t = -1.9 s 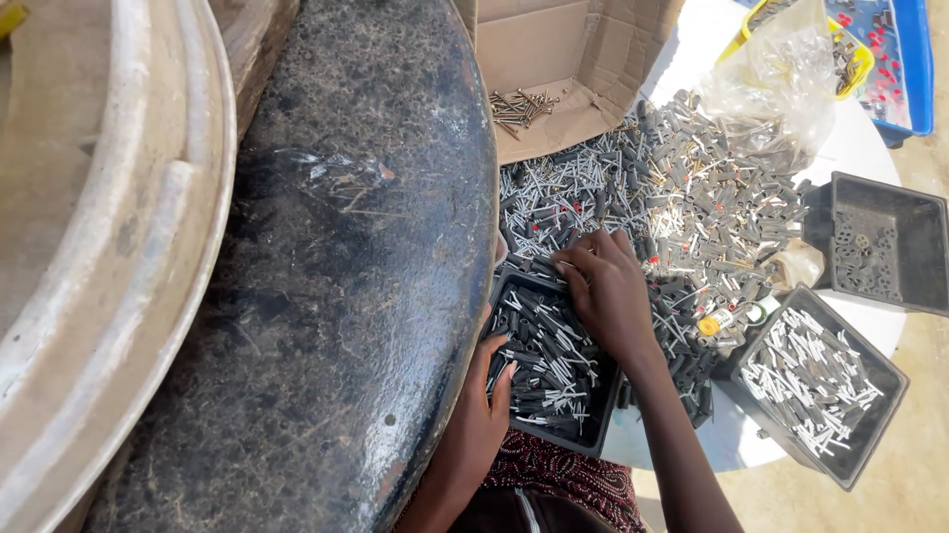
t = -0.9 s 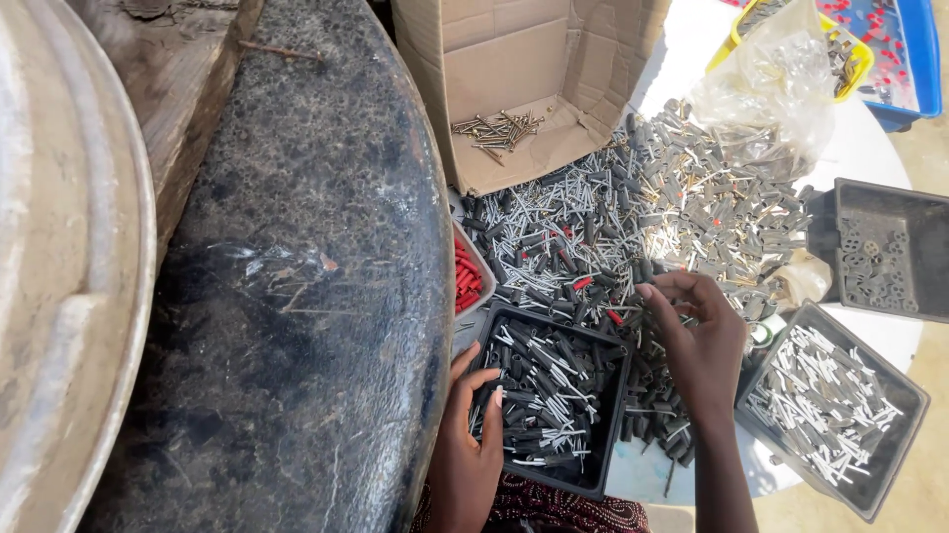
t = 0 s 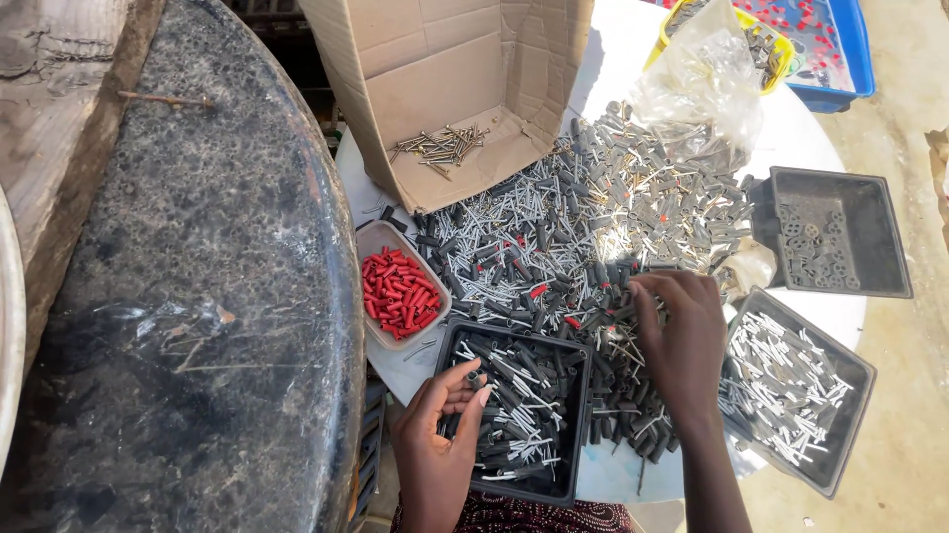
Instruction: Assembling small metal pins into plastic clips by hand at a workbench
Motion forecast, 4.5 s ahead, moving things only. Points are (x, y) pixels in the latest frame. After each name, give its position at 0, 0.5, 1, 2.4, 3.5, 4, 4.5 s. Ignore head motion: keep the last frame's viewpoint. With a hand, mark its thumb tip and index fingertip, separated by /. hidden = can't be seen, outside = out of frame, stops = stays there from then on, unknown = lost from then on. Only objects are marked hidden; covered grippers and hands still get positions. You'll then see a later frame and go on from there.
dark grey plastic clip: (474, 381) (480, 394) (491, 398) (537, 254) (536, 254) (537, 258) (545, 262)
thin metal pin: hidden hidden hidden (590, 269) (577, 289) (557, 272) (553, 269)
left hand: (483, 394)/(478, 363) (490, 406)/(485, 376) (500, 412)/(497, 383) (551, 260)/(543, 242) (545, 253)/(540, 247) stops
right hand: (630, 286)/(632, 282) (619, 242)/(625, 236) (588, 241)/(613, 247) (596, 280)/(605, 255) (583, 302)/(591, 294) (562, 280)/(566, 279) (547, 276)/(562, 276)

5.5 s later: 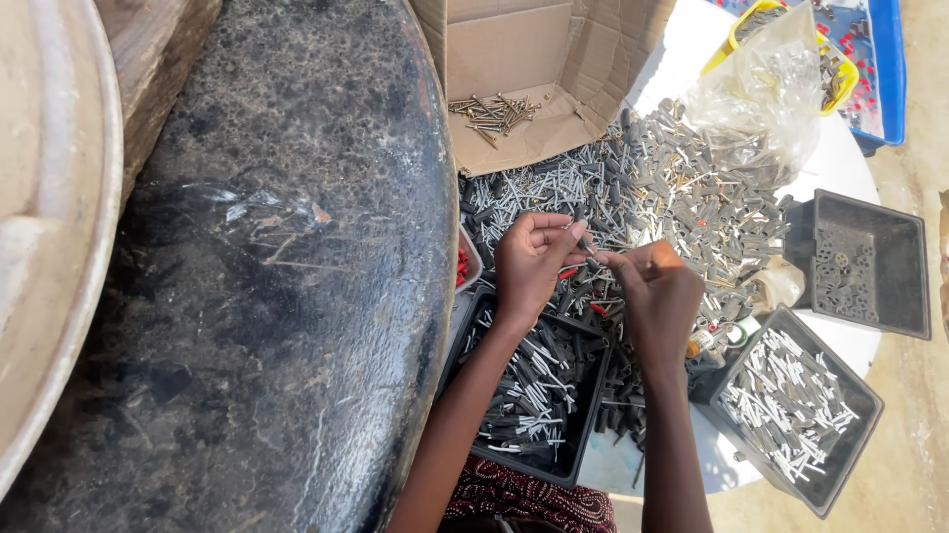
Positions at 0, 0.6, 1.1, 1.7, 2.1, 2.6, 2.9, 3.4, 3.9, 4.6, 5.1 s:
dark grey plastic clip: (583, 240) (572, 236) (587, 240) (567, 227) (549, 215) (546, 216) (548, 218) (556, 224) (570, 231) (581, 236) (586, 238)
thin metal pin: hidden hidden hidden hidden hidden hidden hidden (623, 245) (600, 242) (593, 249) (601, 247)
left hand: (580, 223)/(568, 220) (569, 220)/(569, 213) (581, 227)/(579, 221) (557, 214)/(549, 208) (534, 211)/(519, 200) (531, 209)/(518, 201) (533, 209)/(520, 202) (544, 212)/(537, 207) (561, 217)/(555, 214) (572, 223)/(563, 221) (579, 224)/(571, 219)
right hand: (607, 250)/(619, 267) (615, 268)/(616, 267) (587, 248)/(602, 246) (666, 218)/(667, 212) (557, 202)/(576, 189) (549, 200)/(554, 183) (567, 189)/(563, 194) (634, 252)/(632, 245) (611, 251)/(619, 242) (597, 245)/(609, 244) (613, 241)/(619, 246)

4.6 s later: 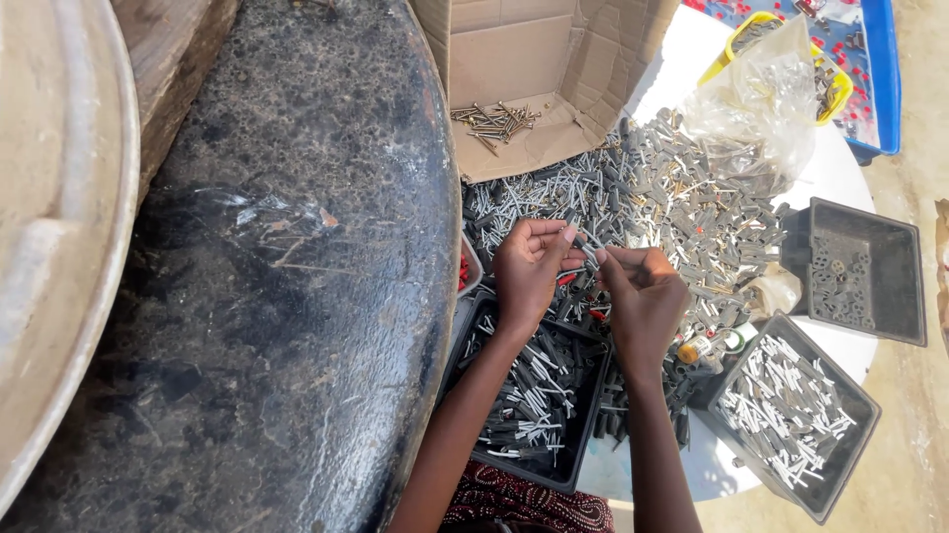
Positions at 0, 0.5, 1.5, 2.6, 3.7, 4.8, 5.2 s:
right hand: (595, 250)/(607, 250) (612, 247)/(617, 251) (622, 239)/(631, 245) (604, 253)/(615, 249) (627, 259)/(641, 261) (619, 258)/(629, 256) (621, 256)/(629, 256)

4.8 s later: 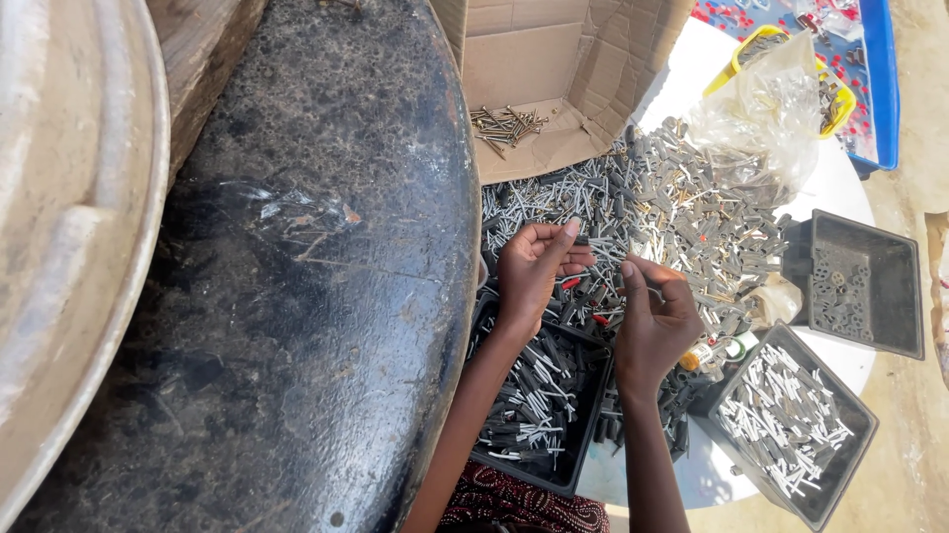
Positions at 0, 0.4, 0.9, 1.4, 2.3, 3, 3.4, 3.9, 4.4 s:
dark grey plastic clip: (581, 241) (583, 246) (590, 256) (597, 258) (609, 269) (608, 279) (612, 276) (641, 344) (637, 351)
thin metal pin: (611, 255) (613, 253) (613, 261) (617, 265) (623, 274) (617, 287) hidden hidden hidden
left hand: (576, 223)/(571, 232) (580, 223)/(573, 236) (591, 235)/(585, 247) (599, 239)/(588, 250) (612, 248)/(599, 262) (612, 255)/(604, 267) (608, 253)/(606, 262) (611, 237)/(601, 248) (503, 300)/(503, 294)
right hand: (625, 263)/(634, 261) (627, 260)/(635, 261) (625, 264)/(636, 263) (628, 267)/(643, 270) (629, 270)/(631, 270) (629, 284)/(620, 307) (608, 286)/(617, 266) (654, 359)/(645, 351) (656, 362)/(648, 347)

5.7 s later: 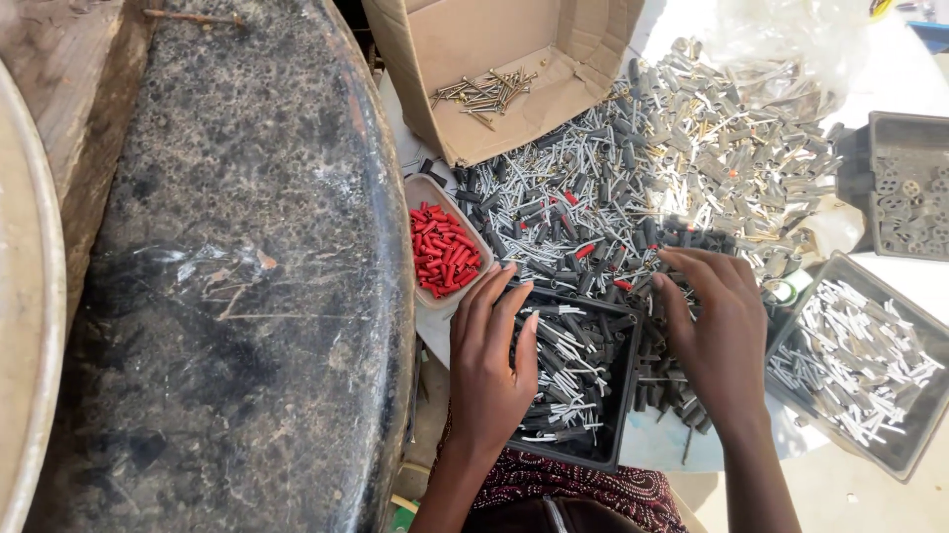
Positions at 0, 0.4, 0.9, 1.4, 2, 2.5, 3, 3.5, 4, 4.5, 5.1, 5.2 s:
thin metal pin: hidden hidden hidden hidden hidden hidden hidden hidden (609, 231) (604, 229) (588, 244) (597, 248)
left hand: (531, 315)/(532, 283) (565, 248)/(560, 218) (571, 247)/(574, 227) (591, 248)/(595, 230) (567, 231)/(571, 209) (559, 229)/(580, 210) (543, 222)/(552, 206) (544, 223)/(555, 208) (551, 219)/(563, 212) (547, 220)/(571, 215) (552, 224)/(572, 208) (553, 225)/(569, 208)
right hand: (657, 276)/(659, 255) (578, 262)/(595, 225) (601, 259)/(612, 245) (622, 231)/(622, 228) (600, 256)/(594, 248) (622, 239)/(646, 241) (592, 261)/(611, 239) (596, 260)/(613, 244) (609, 241)/(609, 231) (622, 230)/(617, 227) (580, 253)/(588, 235) (595, 255)/(609, 237)

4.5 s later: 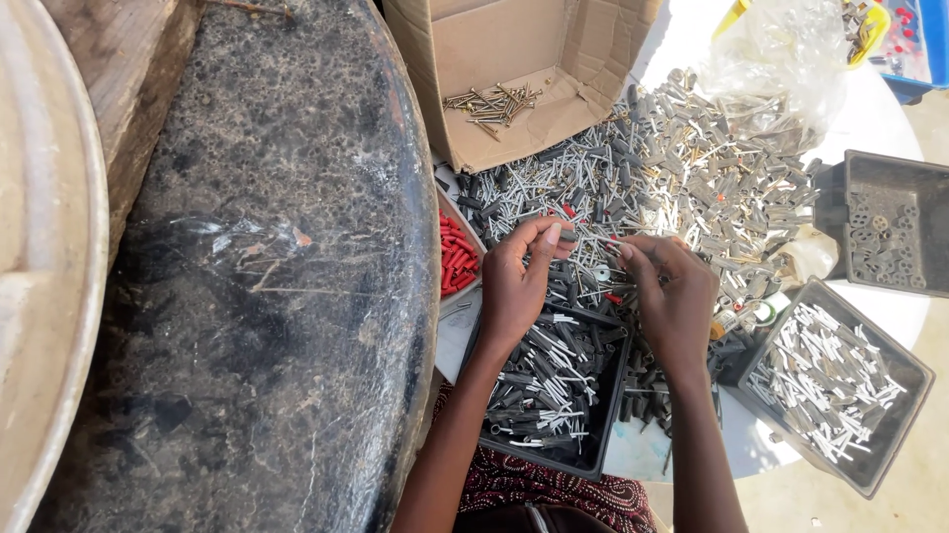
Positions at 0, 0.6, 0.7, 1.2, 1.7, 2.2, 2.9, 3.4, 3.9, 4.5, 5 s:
dark grey plastic clip: (566, 235) (574, 246) (568, 247) (571, 247) (576, 252) (554, 234) (563, 242) (559, 233) (561, 229) (561, 233) (571, 247)
thin metal pin: (605, 240) (590, 253) (598, 257) (623, 257) (591, 253) hidden hidden hidden hidden hidden hidden
left hand: (553, 227)/(575, 224) (557, 231)/(577, 217) (558, 232)/(574, 217) (562, 233)/(571, 221) (568, 238)/(579, 228) (544, 223)/(549, 209) (556, 229)/(557, 225) (547, 225)/(548, 213) (548, 225)/(551, 214) (549, 226)/(553, 219) (563, 236)/(562, 228)
right hand: (622, 242)/(617, 238) (581, 261)/(590, 244) (596, 264)/(609, 248) (647, 271)/(632, 244) (598, 260)/(605, 237) (621, 273)/(613, 269) (612, 255)/(610, 257) (633, 248)/(638, 245) (596, 265)/(597, 264) (610, 255)/(595, 251) (581, 251)/(603, 256)

